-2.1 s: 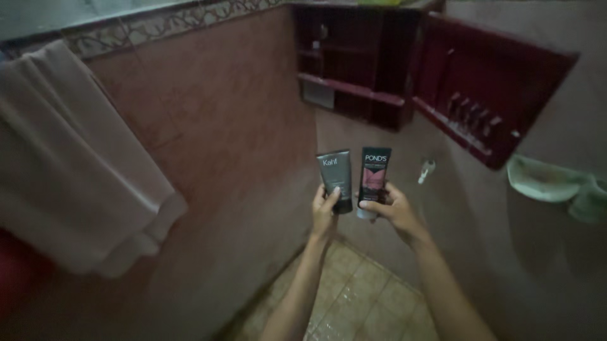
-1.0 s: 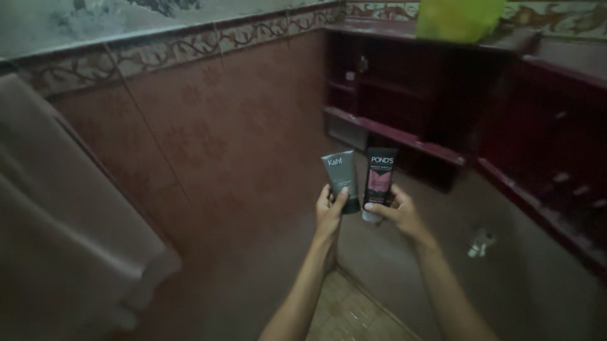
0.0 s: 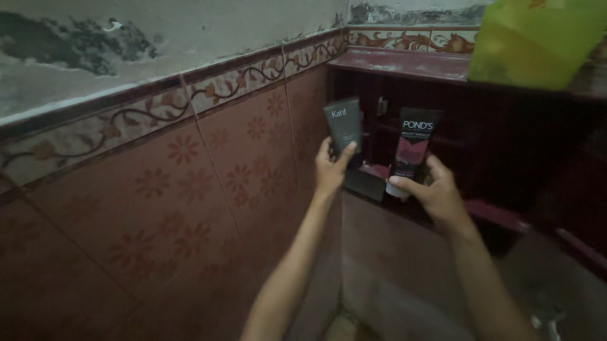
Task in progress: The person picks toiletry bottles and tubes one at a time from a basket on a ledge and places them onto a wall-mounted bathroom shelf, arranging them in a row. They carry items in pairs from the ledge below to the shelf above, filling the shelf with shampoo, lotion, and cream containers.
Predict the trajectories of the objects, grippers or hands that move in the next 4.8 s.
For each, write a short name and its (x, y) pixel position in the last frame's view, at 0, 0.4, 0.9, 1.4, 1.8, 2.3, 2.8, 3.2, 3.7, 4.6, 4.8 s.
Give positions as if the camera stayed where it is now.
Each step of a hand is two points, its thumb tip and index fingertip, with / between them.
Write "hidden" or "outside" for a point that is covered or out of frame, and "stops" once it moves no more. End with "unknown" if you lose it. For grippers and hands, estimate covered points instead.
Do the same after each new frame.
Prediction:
grey Kahf tube: (346, 130) (350, 114) (356, 98) (358, 97) (351, 96) (345, 91) stops
black and pink Pond's tube: (412, 152) (417, 137) (402, 115) (386, 87) (359, 22) outside (350, 5) (348, 7) outside stops
translucent green plastic container: (536, 44) (536, 44) (536, 44) (536, 44) (536, 44) (536, 44) (536, 44) (536, 44) (536, 44) (550, 47) (569, 47)
left hand: (352, 144)/(345, 135) (358, 127)/(349, 118) (364, 113)/(357, 103) (364, 113)/(360, 102) (360, 115)/(346, 105) (346, 106)/(335, 93) (323, 77)/(324, 67) (321, 84)/(324, 74) (362, 65)/(367, 55) (479, 66)/(470, 44) (494, 68)/(483, 44)
right hand: (394, 182)/(403, 161) (401, 167)/(409, 149) (385, 147)/(396, 124) (370, 120)/(381, 97) (350, 61)/(360, 39) (344, 27)/(352, 14) (343, 28)/(348, 15) (344, 32)/(352, 25) (371, 5)/outside (523, 68)/(546, 47) (535, 69)/(556, 49)

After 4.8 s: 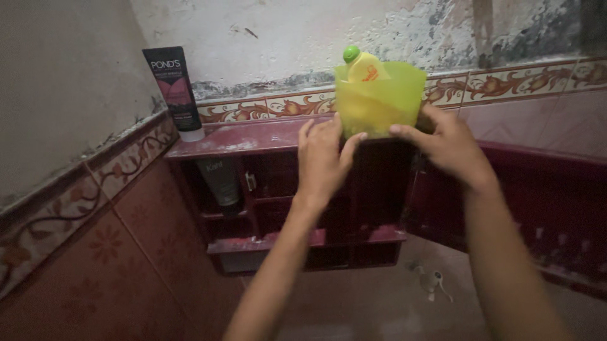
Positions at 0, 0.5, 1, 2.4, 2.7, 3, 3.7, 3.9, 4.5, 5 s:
yellow bottle with green cap: (370, 79) (370, 79) (370, 79) (372, 20) (331, 26) (253, 83) (193, 107) (188, 108) stops
left hand: (364, 135)/(344, 116) (378, 136)/(355, 109) (377, 134)/(352, 108) (354, 147)/(329, 121) (310, 144)/(287, 121) (239, 153)/(217, 130) (185, 166)/(166, 137) (187, 157)/(168, 135) (181, 144)/(167, 128) (180, 143)/(168, 120)
right hand: (395, 131)/(395, 112) (406, 133)/(407, 105) (405, 132)/(410, 103) (387, 1)/outside (344, 5)/outside (240, 75)/(238, 58) (171, 104)/(176, 86) (166, 107)/(171, 86) (186, 136)/(191, 94) (184, 138)/(185, 110)

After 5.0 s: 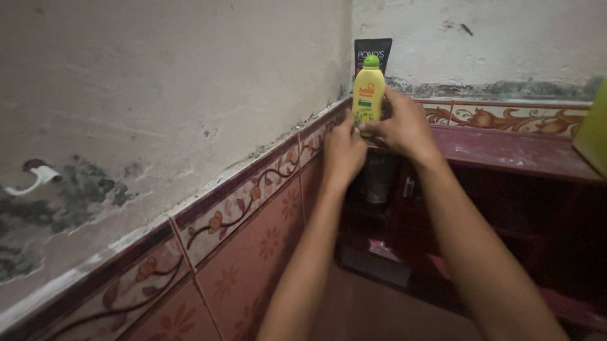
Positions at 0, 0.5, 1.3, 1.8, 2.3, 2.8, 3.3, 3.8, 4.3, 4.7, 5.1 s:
left hand: (356, 131)/(350, 108) (356, 129)/(349, 107) (400, 144)/(391, 116) (468, 180)/(521, 148) outside unknown
right hand: (363, 128)/(371, 101) (362, 128)/(373, 99) (486, 132)/(501, 100) outside unknown

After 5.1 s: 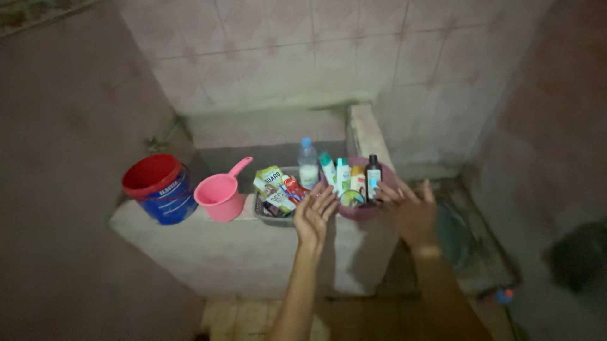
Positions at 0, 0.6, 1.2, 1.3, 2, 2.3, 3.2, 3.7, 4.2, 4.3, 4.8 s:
round jar with yellow-blue lid: (352, 199) (352, 199) (349, 199) (346, 191) (338, 173) (335, 174) (331, 177) (322, 180) (304, 180) (298, 181) (258, 202)
dark Barber Daily bottle: (374, 178) (374, 178) (374, 178) (374, 178) (373, 183) (372, 183) (373, 188) (372, 182) (345, 159) (336, 162) (289, 181)
left hand: (306, 199)/(321, 186) (331, 185)/(334, 180) (330, 189)/(335, 184) (331, 187)/(334, 183) (329, 174)/(334, 174) (326, 175)/(331, 175) (322, 177)/(327, 177) (314, 183)/(317, 182) (295, 184)/(301, 183) (289, 185)/(294, 182) (248, 207)/(253, 202)
right hand: (427, 184)/(390, 179) (356, 193)/(359, 184) (353, 195)/(354, 191) (354, 187)/(353, 185) (366, 168)/(366, 167) (367, 171)/(369, 164) (365, 188)/(373, 183) (362, 178)/(371, 173) (342, 157)/(342, 150) (334, 158)/(330, 153) (289, 177)/(280, 172)

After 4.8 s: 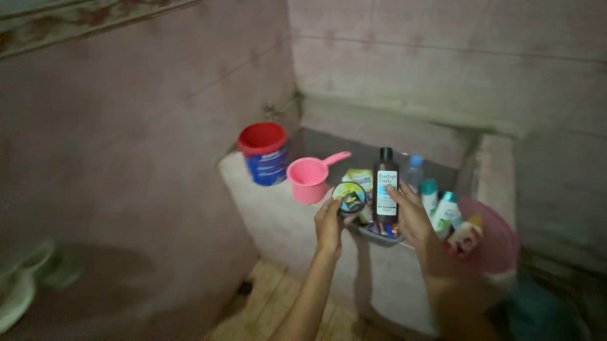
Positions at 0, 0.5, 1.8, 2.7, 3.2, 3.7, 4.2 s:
round jar with yellow-blue lid: (349, 198) (281, 235) outside outside hidden hidden hidden
dark Barber Daily bottle: (386, 189) (317, 221) outside outside hidden hidden hidden
left hand: (338, 198)/(344, 195) (269, 240)/(276, 236) outside unknown
right hand: (390, 187)/(383, 178) (321, 218)/(311, 209) outside outside unknown

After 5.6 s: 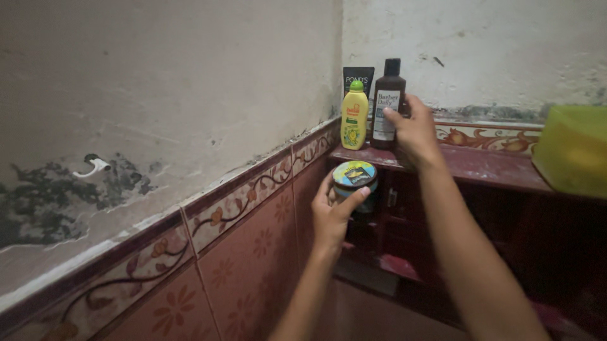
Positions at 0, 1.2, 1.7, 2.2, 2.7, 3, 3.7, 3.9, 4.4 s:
round jar with yellow-blue lid: (354, 177) (368, 206) (356, 236) (349, 249) (352, 244) (350, 242) (351, 239) (356, 237) (356, 237)
left hand: (363, 191)/(346, 167) (377, 228)/(353, 196) (357, 256)/(342, 223) (346, 264)/(333, 243) (346, 257)/(336, 241) (345, 256)/(338, 241) (346, 254)/(340, 234) (346, 254)/(340, 236) (343, 265)/(346, 249)
right hand: (385, 110)/(389, 98) (403, 202)/(398, 187) (371, 259)/(373, 229) (355, 268)/(361, 248) (356, 260)/(359, 245) (354, 260)/(355, 242) (353, 265)/(360, 238) (354, 267)/(363, 236) (426, 271)/(408, 254)

